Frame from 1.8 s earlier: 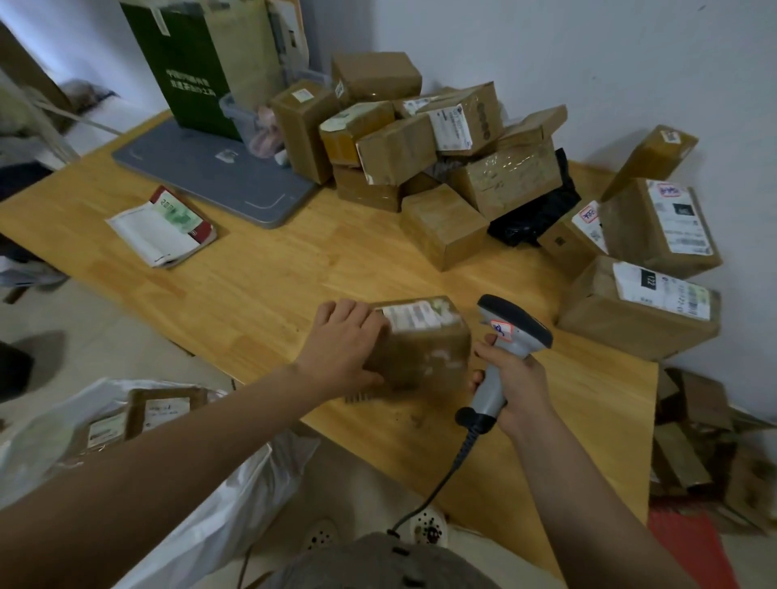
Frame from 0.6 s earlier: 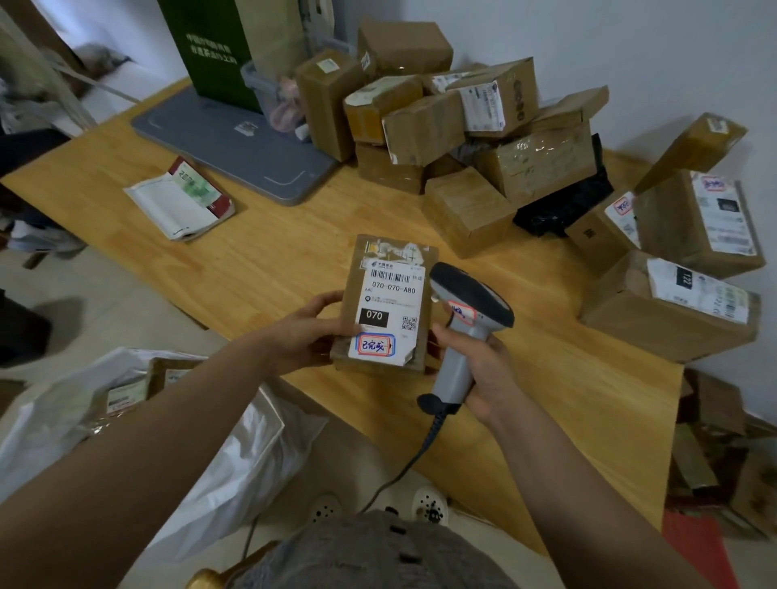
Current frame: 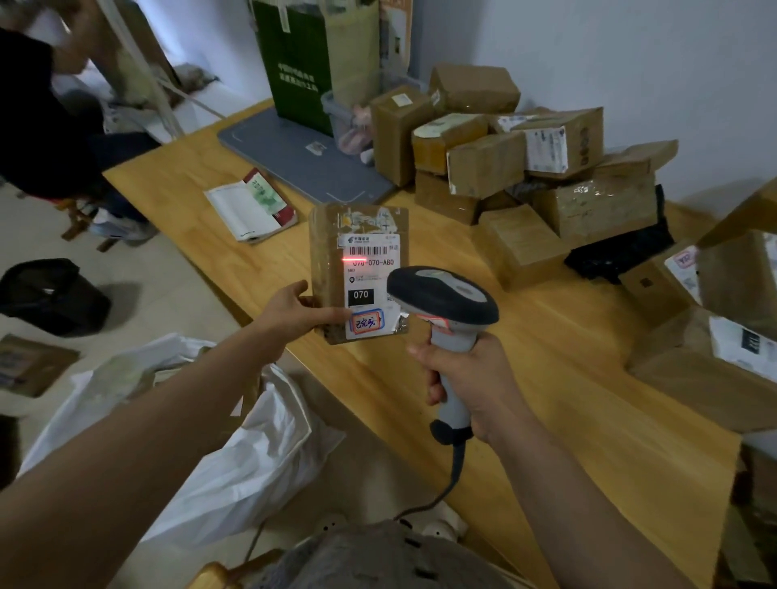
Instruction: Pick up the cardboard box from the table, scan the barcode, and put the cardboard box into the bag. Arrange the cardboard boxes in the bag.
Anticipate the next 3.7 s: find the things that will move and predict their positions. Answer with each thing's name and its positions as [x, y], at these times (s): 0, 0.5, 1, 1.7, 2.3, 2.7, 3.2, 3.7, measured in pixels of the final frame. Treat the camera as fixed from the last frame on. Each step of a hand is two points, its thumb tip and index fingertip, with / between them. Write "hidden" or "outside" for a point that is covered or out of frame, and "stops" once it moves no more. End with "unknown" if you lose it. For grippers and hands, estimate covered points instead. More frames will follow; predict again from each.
grey barcode scanner: [449, 334] [430, 324] [383, 324] [290, 410] [274, 409] [242, 350] [237, 349] [219, 353]
large cardboard box with 070 label: [361, 272] [345, 272] [289, 278] [216, 399] [197, 410] [133, 423] [68, 397] [180, 431]
large white woven bag: [194, 437] [194, 437] [194, 437] [194, 437] [149, 457] [149, 421] [164, 421] [157, 430]
left hand: [354, 311]/[306, 284] [337, 313]/[288, 289] [280, 318]/[238, 303] [182, 396]/[163, 387] [154, 415]/[132, 401] [83, 422]/[64, 404] [35, 381]/outside [164, 418]/[143, 422]
right hand: [407, 346]/[422, 353] [388, 338]/[403, 347] [341, 352]/[357, 350] [264, 425]/[290, 422] [244, 422]/[265, 418] [216, 371]/[232, 354] [211, 368]/[226, 356] [192, 379]/[209, 362]

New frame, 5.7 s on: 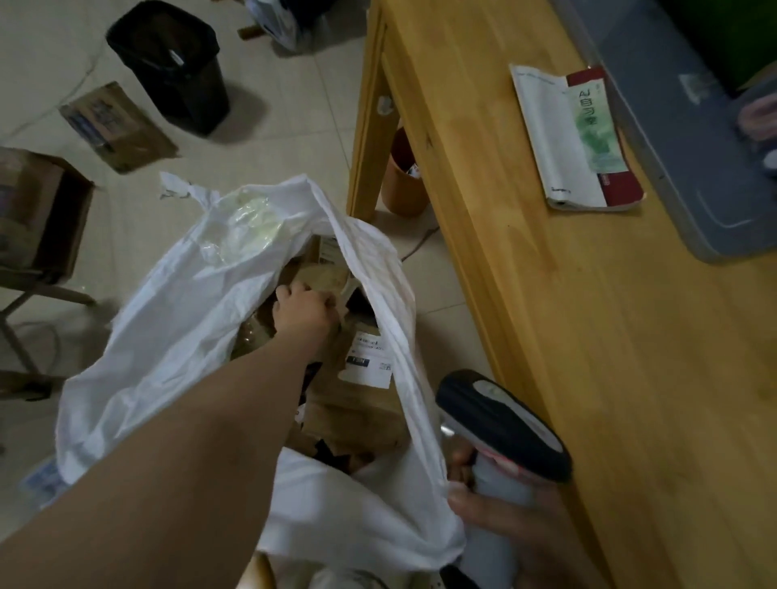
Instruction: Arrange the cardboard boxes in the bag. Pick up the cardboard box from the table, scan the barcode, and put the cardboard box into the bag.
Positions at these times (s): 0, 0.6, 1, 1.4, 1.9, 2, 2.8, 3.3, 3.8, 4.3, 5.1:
grey barcode scanner: [500, 468] [558, 570] [599, 588] outside outside outside outside outside outside outside outside
large cardboard box with 070 label: [318, 282] [332, 304] stops
small cardboard box with handwritten label: hidden outside outside outside outside outside outside outside outside outside [660, 419]
large white woven bag: [261, 376] [284, 378] [301, 383] [352, 393] stops
taped cardboard box with black-and-white label: [361, 383] [392, 377] [411, 376] [418, 368] stops
left hand: [336, 309]/[332, 303] [371, 384]/[362, 348] [413, 421]/[407, 363] [615, 433]/[601, 360] outside outside outside outside outside outside outside
right hand: [433, 537]/[438, 501] [491, 580]/[521, 522] outside/[543, 546] outside outside outside outside outside outside outside outside

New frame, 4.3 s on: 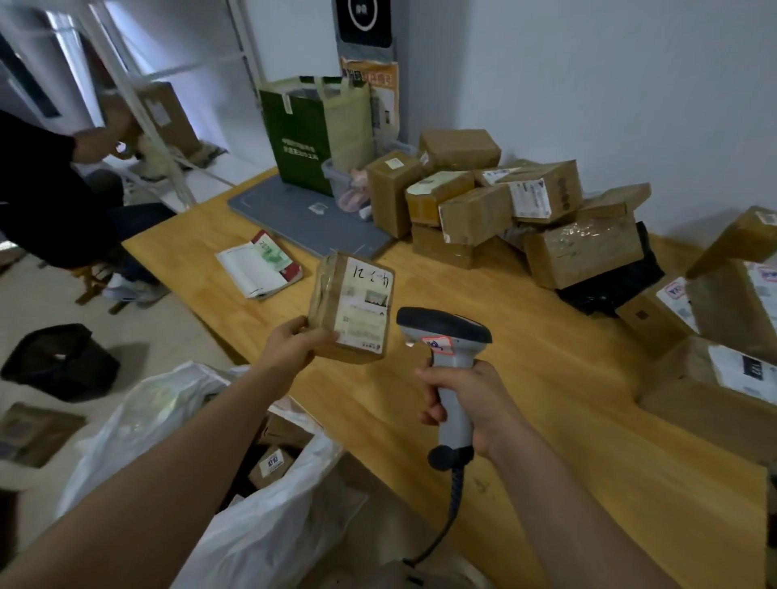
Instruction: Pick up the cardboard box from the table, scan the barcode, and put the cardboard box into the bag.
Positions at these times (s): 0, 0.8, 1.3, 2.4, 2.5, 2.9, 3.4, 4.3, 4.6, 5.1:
grey barcode scanner: [449, 368] [362, 392] [338, 401] [394, 382] [452, 373] [724, 434] [757, 475] [530, 373] [503, 359] [438, 351]
small cardboard box with handwritten label: [352, 307] [287, 355] [275, 361] [227, 494] stops
long cardboard box with 122 label: [714, 396] [714, 396] [714, 396] [714, 396] [714, 396] [714, 396] [691, 389] [474, 327] [439, 315] [353, 288]
left hand: [338, 337]/[321, 330] [284, 305]/[269, 300] [271, 315]/[256, 312] [253, 368]/[232, 367] [315, 336]/[292, 323] [658, 370]/[647, 316] [664, 399]/[699, 329] [468, 357]/[447, 336] [433, 367]/[408, 315] [366, 330]/[337, 289]
right hand: [412, 374]/[421, 377] [355, 425]/[366, 425] [335, 436]/[339, 426] [361, 402]/[366, 400] [413, 380]/[417, 374] [666, 409]/[677, 406] [705, 448]/[712, 444] [486, 370]/[502, 367] [460, 357]/[472, 349] [394, 360]/[405, 366]

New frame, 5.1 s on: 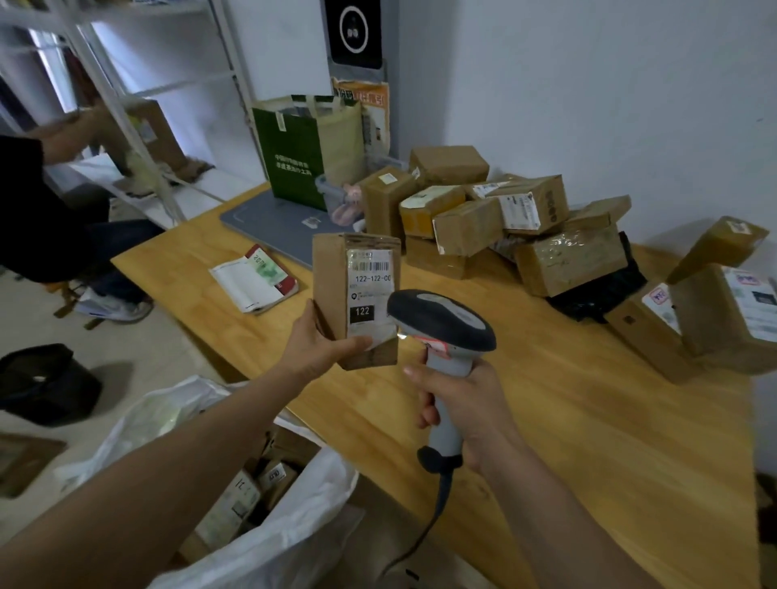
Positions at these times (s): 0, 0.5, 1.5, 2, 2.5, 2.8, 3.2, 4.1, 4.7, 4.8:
grey barcode scanner: [446, 358] [425, 349] [335, 373] [308, 381] [479, 353] [623, 329] [625, 336] [515, 312] [391, 338] [382, 339]
long cardboard box with 122 label: [357, 300] [340, 302] [186, 403] [151, 465] [193, 435] stops
printed cardboard box with white label: [531, 204] [531, 204] [531, 204] [531, 204] [531, 204] [531, 204] [538, 215] [425, 216] [302, 287] [294, 291]
left hand: [369, 341]/[338, 301] [355, 340]/[321, 304] [193, 403]/[193, 422] [161, 421]/[148, 441] [416, 326]/[390, 301] [546, 267]/[528, 227] [556, 208]/[581, 176] [418, 194]/[405, 198] [293, 254]/[278, 259] [286, 259]/[269, 264]
right hand: [403, 368]/[414, 374] [385, 366]/[402, 378] [302, 396]/[315, 406] [281, 403]/[288, 404] [443, 355]/[458, 363] [575, 327]/[595, 326] [582, 335]/[599, 328] [474, 325]/[496, 341] [366, 367]/[378, 370] [359, 369]/[371, 374]

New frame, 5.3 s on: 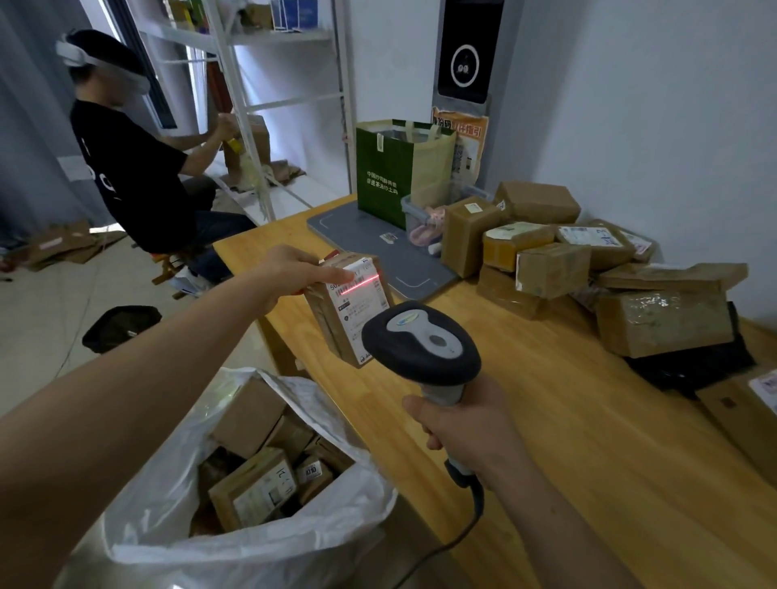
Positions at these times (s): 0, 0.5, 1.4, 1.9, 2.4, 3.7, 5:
grey barcode scanner: [433, 372] [421, 372] [404, 389] [616, 373] [681, 392] [503, 371] [440, 369]
printed cardboard box with white label: [351, 307] [339, 310] [269, 434] hidden hidden hidden hidden
small cardboard box with 070 label: hidden hidden hidden hidden [564, 269] [448, 307] [347, 317]
left hand: [351, 274]/[327, 274] [340, 278]/[316, 281] [271, 410]/[250, 423] [517, 331]/[494, 295] [553, 307]/[567, 242] [456, 343]/[422, 312] [347, 351]/[320, 330]
right hand: [410, 400]/[420, 403] [393, 401]/[402, 389] [374, 411]/[385, 416] [571, 356]/[581, 356] [635, 375]/[634, 369] [467, 379]/[477, 380] [398, 383]/[410, 385]

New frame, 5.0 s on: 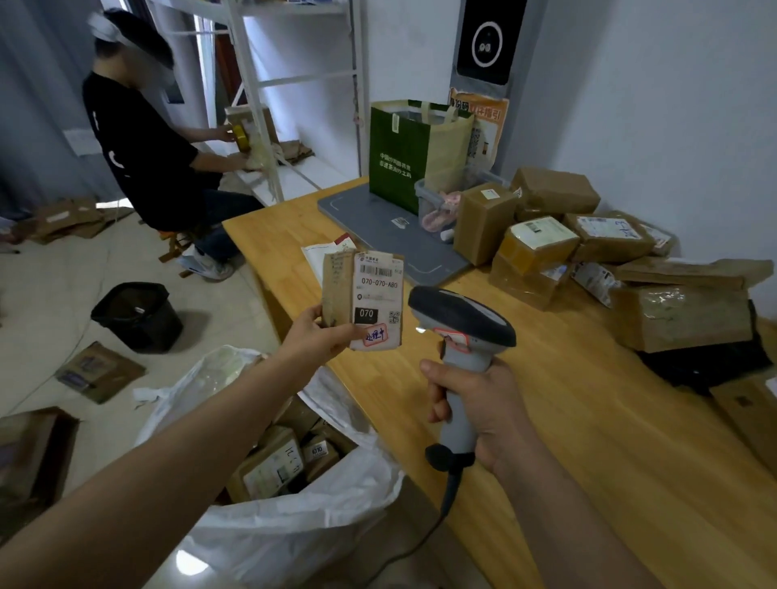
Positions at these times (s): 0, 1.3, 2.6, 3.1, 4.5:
grey barcode scanner: [463, 355] [624, 302] [543, 404] [476, 384] [423, 384]
small cardboard box with 070 label: [363, 300] hidden [348, 477] stops
yellow-taped cardboard box: [537, 245] [542, 245] [480, 393] [387, 336] [264, 444]
left hand: [363, 334]/[335, 312] [537, 270]/[518, 252] [483, 398]/[462, 387] [396, 360]/[364, 339] [274, 441]/[250, 441]
right hand: [418, 367]/[430, 370] [581, 293]/[593, 292] [515, 390]/[517, 392] [439, 381]/[451, 401] [389, 383]/[397, 394]

